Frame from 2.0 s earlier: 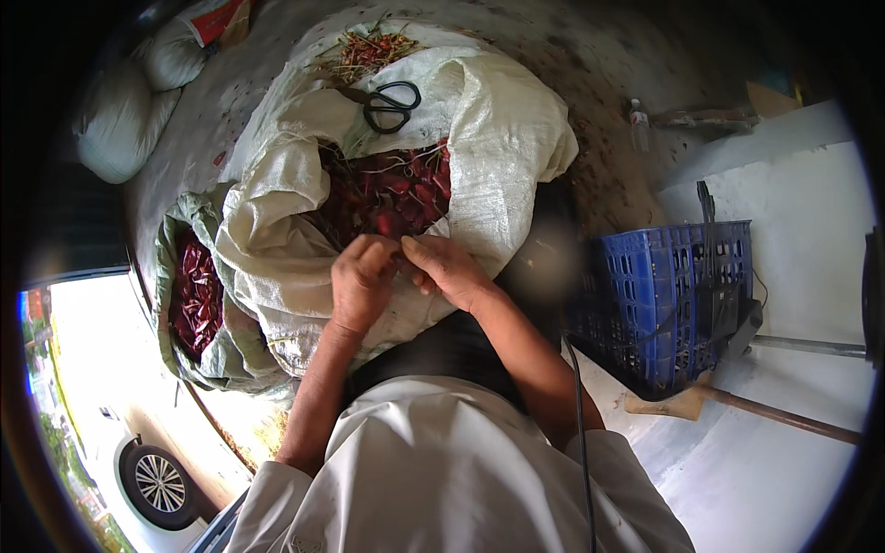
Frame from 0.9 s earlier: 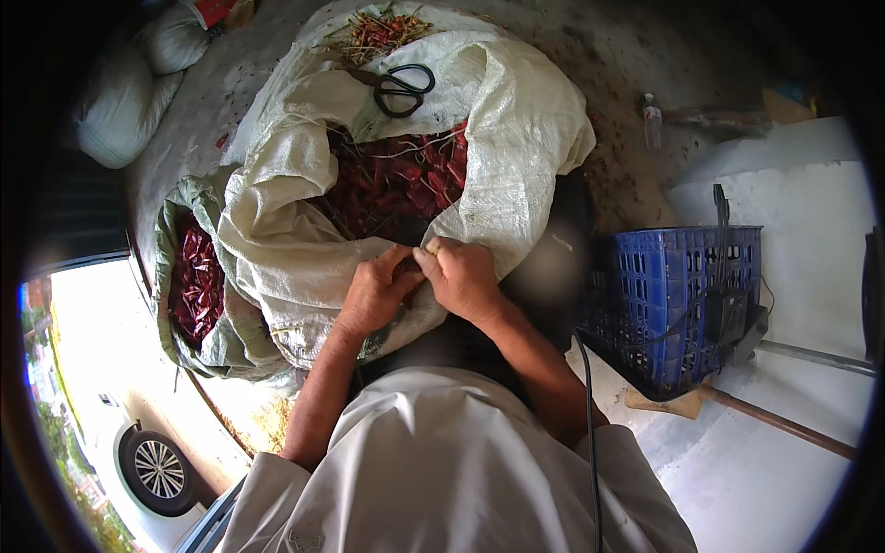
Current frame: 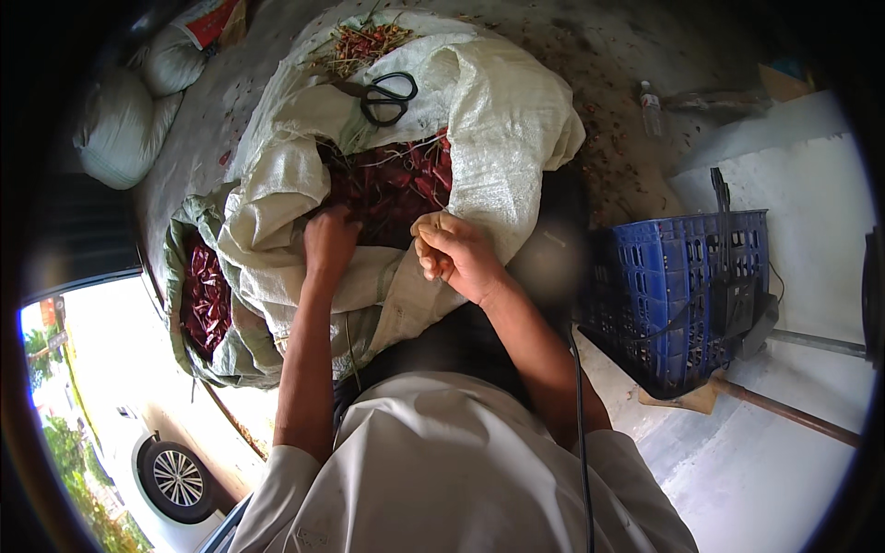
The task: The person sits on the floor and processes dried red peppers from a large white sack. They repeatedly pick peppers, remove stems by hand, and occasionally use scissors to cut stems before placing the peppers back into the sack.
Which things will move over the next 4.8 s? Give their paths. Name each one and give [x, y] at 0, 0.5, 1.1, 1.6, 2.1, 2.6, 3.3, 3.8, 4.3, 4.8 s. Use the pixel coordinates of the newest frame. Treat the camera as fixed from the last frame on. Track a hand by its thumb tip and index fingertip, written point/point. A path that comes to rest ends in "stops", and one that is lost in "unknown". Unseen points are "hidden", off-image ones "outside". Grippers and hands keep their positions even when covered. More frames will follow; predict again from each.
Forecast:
black-handled scissors: [378, 97] [378, 97] [378, 97] [378, 97] [378, 97] [378, 97] [374, 82] [389, 164] [365, 209] [342, 221]
dried red pepper: hidden [396, 264] [392, 256] [400, 271] [369, 270] [344, 257] [328, 249] [317, 236] [313, 233] [295, 243]
left hand: [360, 220]/[349, 215] [402, 276]/[400, 260] [392, 268]/[391, 252] [403, 282]/[404, 265] [378, 271]/[379, 264] [348, 245]/[348, 236] [323, 235]/[334, 220] [314, 217]/[317, 209] [306, 212]/[313, 210] [294, 216]/[297, 210]
right hand: [425, 228]/[419, 232] [401, 238]/[398, 251] [400, 264]/[408, 257] [407, 260]/[421, 265] [435, 212]/[433, 234] [400, 27]/[439, 15] [395, 107]/[390, 85] [364, 212]/[381, 147] [364, 270]/[376, 191] [354, 286]/[351, 199]

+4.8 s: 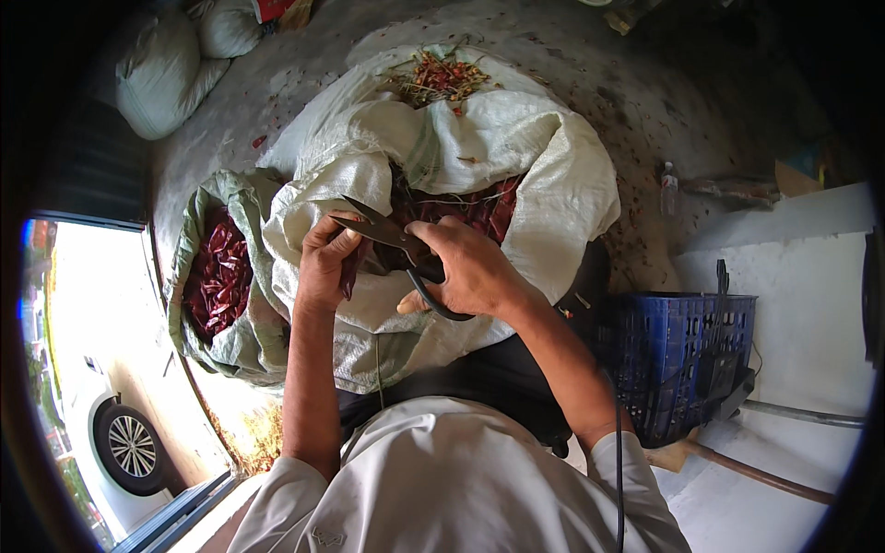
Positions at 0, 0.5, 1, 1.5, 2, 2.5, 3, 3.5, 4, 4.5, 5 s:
black-handled scissors: [408, 246] [397, 244] [394, 232] [415, 188] [449, 126] [458, 138] stops
dried red pepper: [351, 254] [342, 253] [336, 242] [295, 239] hidden hidden hidden hidden hidden hidden hidden
pale dried pepper stalk: hidden hidden hidden hidden hidden hidden hidden [452, 255] [489, 246] hidden hidden
left hand: [357, 228]/[360, 222] [344, 230]/[348, 224] [340, 217]/[341, 211] [286, 211]/[291, 209] [253, 251]/[237, 242] [332, 220]/[352, 202] [315, 218]/[318, 198] [362, 219]/[362, 215] [411, 239]/[412, 218] [354, 228]/[358, 218] [418, 266]/[423, 250]
right hand: [406, 310]/[418, 227] [405, 307]/[405, 224] [379, 274]/[409, 224] [381, 214]/[420, 186] [447, 149]/[454, 139] [398, 145]/[406, 147] [406, 267]/[403, 263] [459, 261]/[468, 254] [507, 228]/[496, 233] [463, 248]/[458, 250] [433, 273]/[441, 266]

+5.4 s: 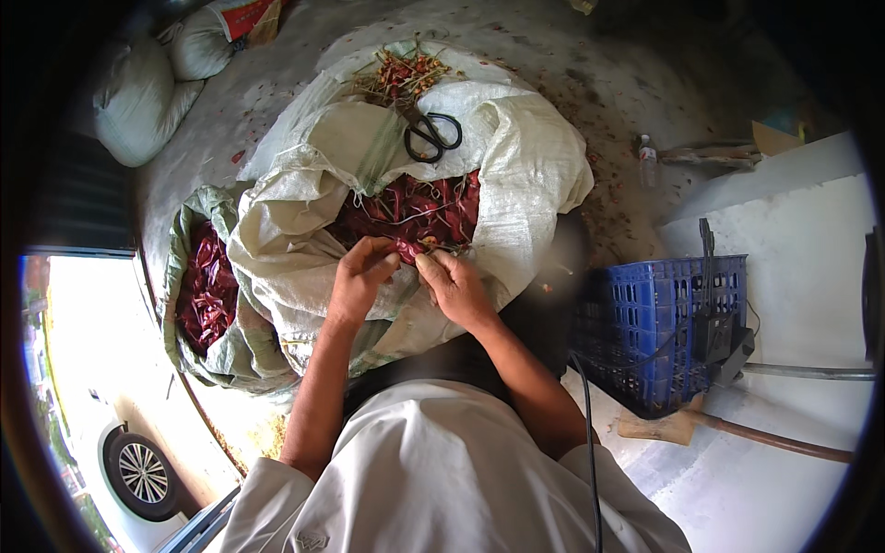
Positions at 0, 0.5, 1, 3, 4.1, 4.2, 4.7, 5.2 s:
dried red pepper: [407, 250] [415, 279] [427, 284] hidden hidden hidden hidden hidden
dried red pepper: hidden hidden hidden [433, 248] [367, 281] [378, 282] [417, 306] [410, 305]
branched pepper stalk: hidden hidden hidden hidden [377, 250] [386, 248] [427, 276] [416, 240]
left hand: [394, 257]/[394, 245] [413, 296]/[420, 272] [429, 297]/[431, 298] [405, 254]/[404, 251] [360, 260]/[370, 256] [368, 262]/[376, 259] [424, 318]/[420, 306] [430, 292]/[424, 296]
right hand: [418, 264]/[424, 277] [413, 289]/[435, 295] [438, 275]/[444, 305] [437, 260]/[445, 254] [436, 248]/[442, 241] [394, 287]/[409, 287] [425, 301]/[439, 318] [429, 275]/[448, 289]

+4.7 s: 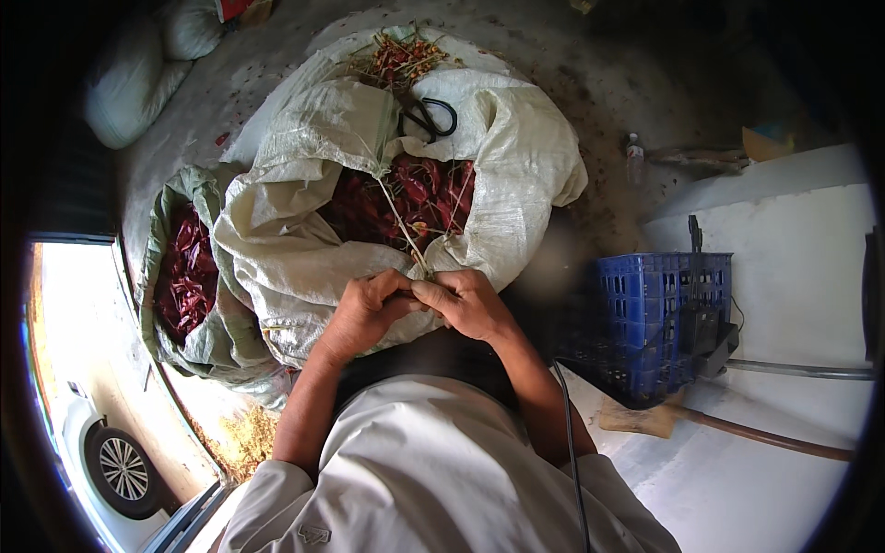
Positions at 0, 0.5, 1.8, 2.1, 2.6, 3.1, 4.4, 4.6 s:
branched pepper stalk: [419, 260] [410, 222] [509, 164] stops
left hand: [414, 304]/[410, 292] [422, 277]/[416, 281] [368, 236]/[358, 218] [375, 252]/[373, 236] [360, 244]/[360, 237] [378, 260]/[370, 245] [405, 293]/[402, 273] [409, 306]/[408, 284]
right hand: [416, 286]/[429, 304] [423, 259]/[442, 273] [385, 261]/[394, 257] [390, 245]/[398, 248] [396, 258]/[402, 262] [417, 273]/[426, 275] [418, 285]/[433, 286] [407, 305]/[419, 302]

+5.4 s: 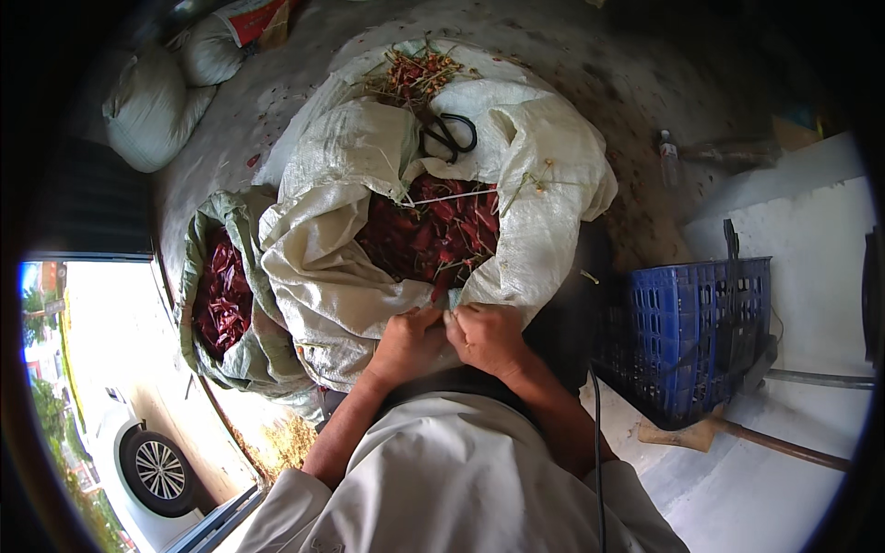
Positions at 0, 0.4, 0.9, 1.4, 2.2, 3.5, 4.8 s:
dried red pepper: hidden hidden hidden [441, 278] [440, 267] [408, 280] hidden
left hand: [445, 335]/[444, 321] [444, 300]/[446, 305] [433, 239]/[418, 234] [433, 276]/[440, 262] [440, 284]/[437, 273] [417, 290]/[415, 279] [394, 232]/[396, 212]
right hand: [449, 315]/[464, 327] [517, 273]/[512, 306] [501, 269]/[483, 263] [449, 277]/[448, 290] [442, 287]/[454, 287] [418, 255]/[427, 286] [445, 279]/[446, 290]

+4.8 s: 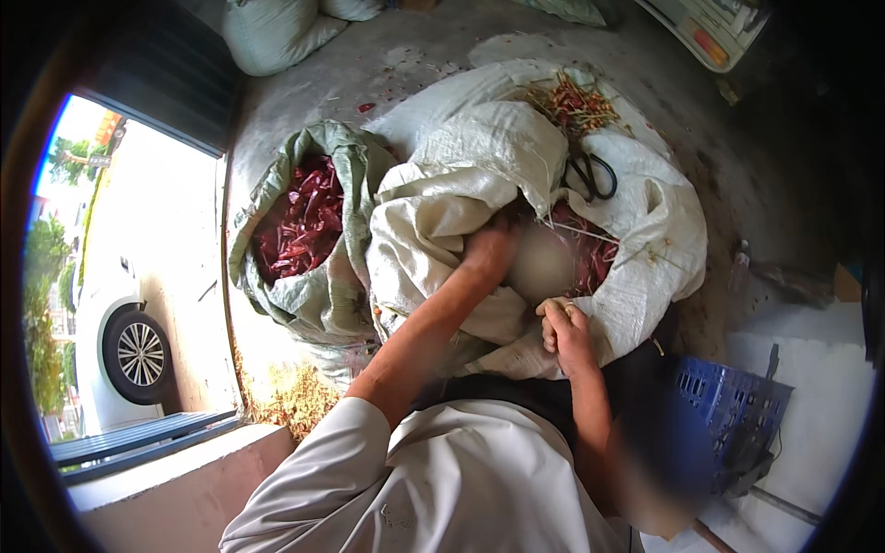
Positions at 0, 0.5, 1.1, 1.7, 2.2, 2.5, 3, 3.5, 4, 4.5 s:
dried red pepper: hidden [535, 279] [533, 285] [528, 302] [518, 307] [504, 321] [521, 275] hidden hidden hidden
dried red pepper: hidden hidden hidden hidden hidden hidden hidden hidden [537, 312] [538, 346]
left hand: [504, 239]/[512, 221] [524, 265]/[524, 261] [518, 281]/[520, 278] [526, 300]/[528, 297] [510, 311]/[514, 302] [504, 317]/[506, 310] [518, 270]/[516, 266] [518, 253]/[513, 233] [532, 320]/[544, 305] [545, 361]/[544, 346]
right hand: [547, 304]/[542, 313] [531, 301]/[534, 306] [544, 294]/[545, 300] [537, 304]/[542, 302] [524, 321]/[530, 319] [513, 325]/[520, 324] [597, 298]/[586, 305] [577, 303]/[570, 314] [544, 314]/[557, 323] [555, 342]/[549, 362]

